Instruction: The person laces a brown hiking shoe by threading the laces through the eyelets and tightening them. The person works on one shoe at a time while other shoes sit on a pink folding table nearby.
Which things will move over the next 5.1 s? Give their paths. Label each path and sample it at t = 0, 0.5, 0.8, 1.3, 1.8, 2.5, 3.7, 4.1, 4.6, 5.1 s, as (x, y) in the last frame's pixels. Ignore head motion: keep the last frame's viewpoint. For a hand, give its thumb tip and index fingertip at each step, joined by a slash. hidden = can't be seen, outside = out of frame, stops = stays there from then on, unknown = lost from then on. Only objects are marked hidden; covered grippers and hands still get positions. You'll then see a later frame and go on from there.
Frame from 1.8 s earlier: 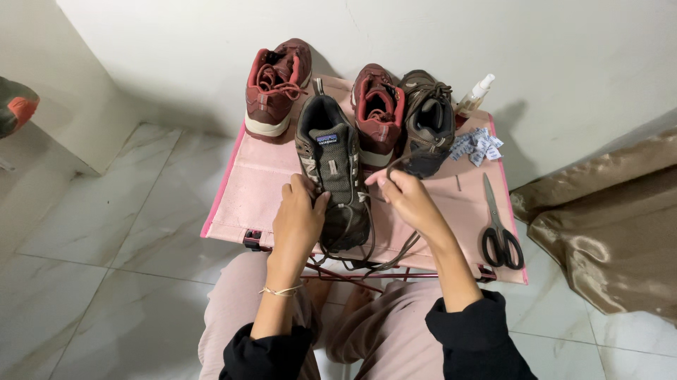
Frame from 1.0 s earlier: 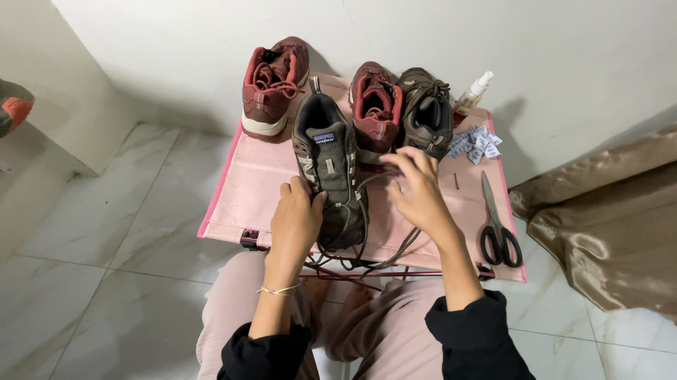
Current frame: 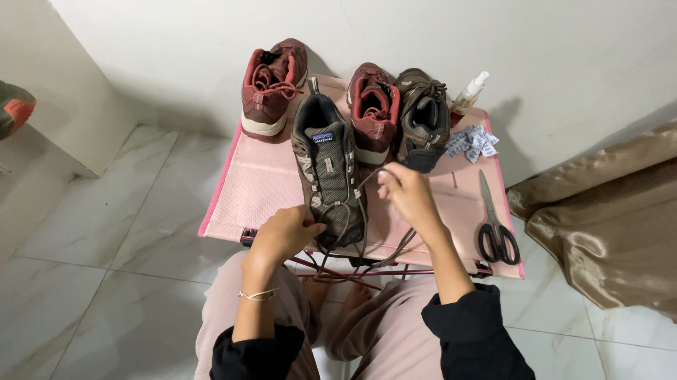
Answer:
left hand: (323, 229)/(311, 229) (320, 230)/(312, 231) (321, 229)/(313, 231) (321, 229)/(312, 231) (321, 229)/(312, 231) (321, 229)/(313, 230) (324, 219)/(317, 216) (327, 214)/(317, 217) (334, 208)/(320, 210) (333, 209)/(321, 210)
right hand: (383, 174)/(375, 181) (360, 195)/(360, 189) (368, 186)/(364, 175) (384, 186)/(380, 191) (365, 185)/(367, 188) (388, 183)/(392, 189) (365, 186)/(366, 189) (374, 185)/(364, 178) (378, 190)/(383, 189) (378, 188)/(382, 186)

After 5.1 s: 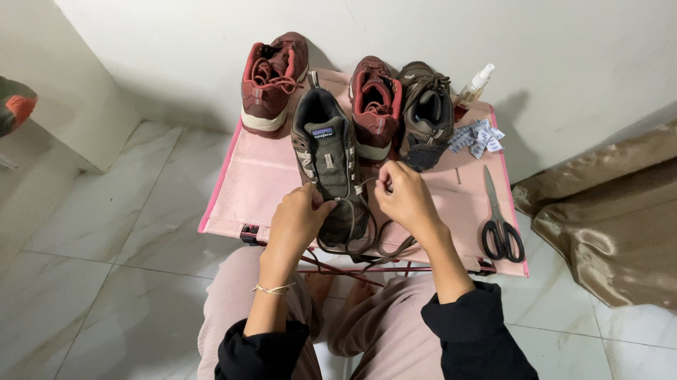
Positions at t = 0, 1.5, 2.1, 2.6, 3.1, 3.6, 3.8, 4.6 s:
brown shoelace: (369, 217) (367, 214) (367, 210) (365, 208) (366, 208) (368, 206) stops
right hand: (379, 184)/(383, 183) (372, 184)/(361, 173) (391, 174)/(384, 164) (371, 191)/(378, 188) (367, 190)/(366, 187) (366, 187)/(371, 185) (393, 169)/(400, 168) (374, 181)/(380, 180)

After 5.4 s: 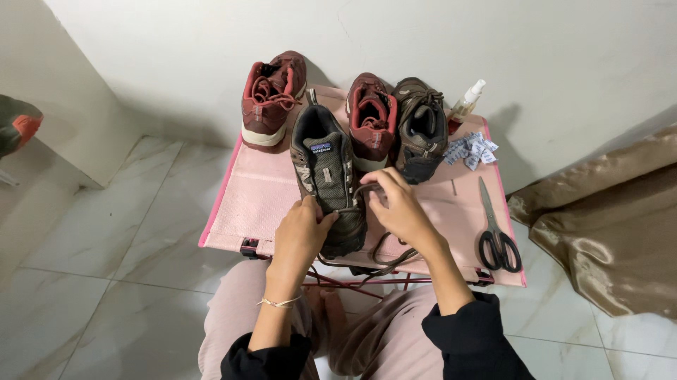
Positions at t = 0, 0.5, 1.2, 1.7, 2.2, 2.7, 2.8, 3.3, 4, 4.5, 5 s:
brown shoelace: (366, 209) (364, 209) (364, 209) (359, 209) (361, 208) (355, 222) (355, 225) (355, 221) (349, 208) (348, 201) (338, 212)
left hand: (334, 218)/(318, 220) (333, 218)/(318, 221) (334, 220)/(318, 220) (326, 221)/(317, 223) (319, 214)/(320, 209) (321, 200)/(319, 193) (320, 200)/(317, 192) (309, 190)/(317, 197) (338, 200)/(342, 211) (297, 185)/(302, 194) (319, 198)/(317, 195)
right hand: (372, 196)/(361, 182) (364, 196)/(359, 184) (365, 185)/(364, 200) (361, 185)/(357, 198) (371, 180)/(366, 194) (335, 223)/(336, 230) (335, 235)/(332, 236) (342, 215)/(332, 229) (347, 206)/(340, 194) (371, 194)/(375, 210) (337, 215)/(338, 217)

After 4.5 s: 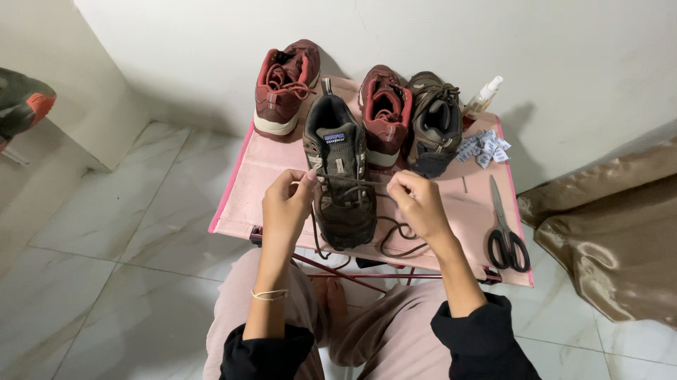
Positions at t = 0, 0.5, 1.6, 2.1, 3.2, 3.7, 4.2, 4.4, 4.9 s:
brown shoelace: (362, 192) (352, 203) (343, 215) (346, 219) (343, 221) (354, 222) (370, 219) (368, 220) (355, 220)
left hand: (311, 174)/(316, 184) (333, 188)/(330, 185) (322, 174)/(314, 176) (321, 175)/(317, 178) (287, 169)/(291, 161) (265, 173)/(277, 164) (323, 217)/(321, 227) (322, 217)/(323, 227) (322, 206)/(323, 214)
right hand: (386, 186)/(389, 203) (350, 206)/(351, 208) (329, 216)/(333, 221) (340, 213)/(344, 219) (347, 233)/(356, 242) (373, 231)/(382, 237) (366, 203)/(363, 206) (359, 206)/(358, 210) (340, 196)/(336, 193)

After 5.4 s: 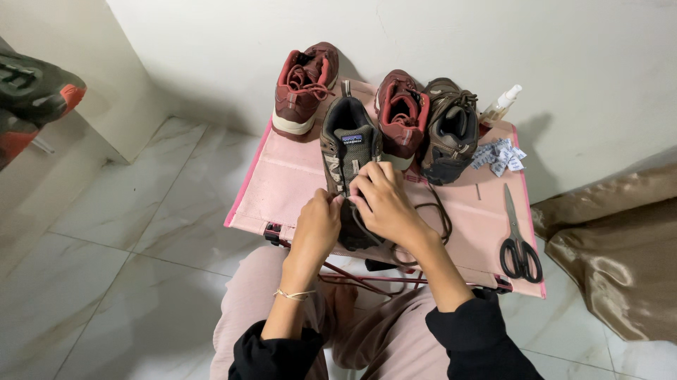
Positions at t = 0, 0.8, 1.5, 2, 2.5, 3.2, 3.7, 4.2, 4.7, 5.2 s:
left hand: (338, 198)/(332, 204) (308, 177)/(321, 182) (302, 172)/(310, 182) (338, 202)/(332, 204) (312, 174)/(318, 176) (336, 206)/(325, 210) (320, 171)/(325, 185) (335, 213)/(329, 209) (318, 180)/(319, 184) (322, 184)/(324, 196)
right hand: (355, 198)/(359, 199) (365, 201)/(363, 194) (365, 201)/(361, 196) (366, 203)/(361, 197) stops

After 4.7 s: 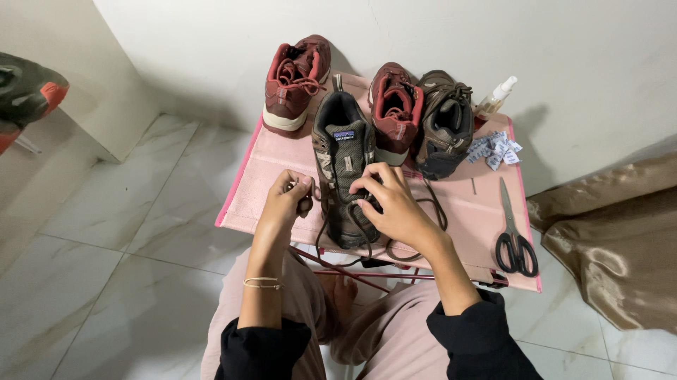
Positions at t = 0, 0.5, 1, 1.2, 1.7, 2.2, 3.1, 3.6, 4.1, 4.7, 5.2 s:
left hand: (310, 178)/(310, 182) (314, 181)/(317, 193) (331, 199)/(327, 197) (326, 199)/(320, 202) (316, 184)/(307, 183) (327, 187)/(323, 199) (313, 186)/(313, 189) (328, 204)/(318, 195) (310, 189)/(311, 192) (289, 176)/(288, 196) (320, 211)/(314, 189)

